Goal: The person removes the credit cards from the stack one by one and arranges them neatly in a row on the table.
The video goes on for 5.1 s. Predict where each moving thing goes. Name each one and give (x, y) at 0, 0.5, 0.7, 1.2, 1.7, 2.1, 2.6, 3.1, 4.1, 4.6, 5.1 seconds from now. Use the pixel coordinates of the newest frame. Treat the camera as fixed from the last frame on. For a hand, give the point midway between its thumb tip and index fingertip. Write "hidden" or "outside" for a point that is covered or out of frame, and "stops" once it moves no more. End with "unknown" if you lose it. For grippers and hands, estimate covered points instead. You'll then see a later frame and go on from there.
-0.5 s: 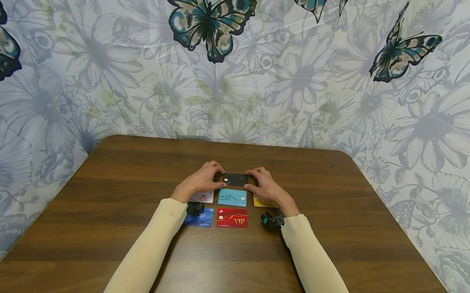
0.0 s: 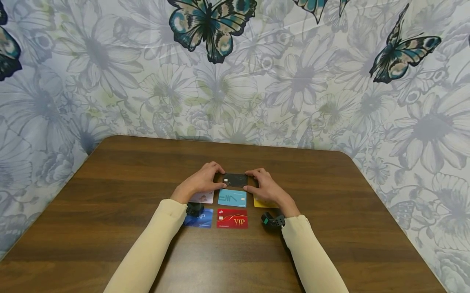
black VIP credit card: (236, 180) (235, 180) (235, 180) (235, 180) (235, 179) (235, 179) (237, 178) (240, 179) (248, 185) (251, 195) (257, 207)
left hand: (223, 181) (223, 181) (223, 181) (223, 180) (223, 181) (223, 180) (224, 180) (228, 180) (235, 188) (238, 199) (243, 210)
right hand: (245, 181) (245, 182) (245, 182) (246, 182) (245, 181) (245, 181) (247, 181) (251, 182) (260, 190) (264, 198) (270, 209)

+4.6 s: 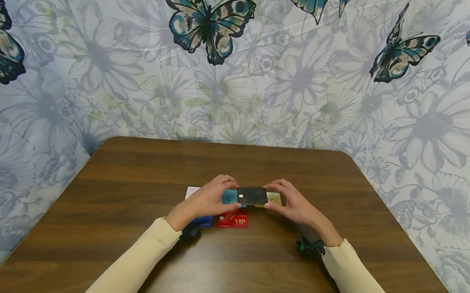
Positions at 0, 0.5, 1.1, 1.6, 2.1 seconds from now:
black VIP credit card: (252, 195) (258, 207) (265, 216) (268, 218) (270, 219)
left hand: (239, 200) (244, 210) (252, 219) (256, 221) (258, 222)
right hand: (265, 199) (270, 210) (277, 219) (280, 221) (282, 222)

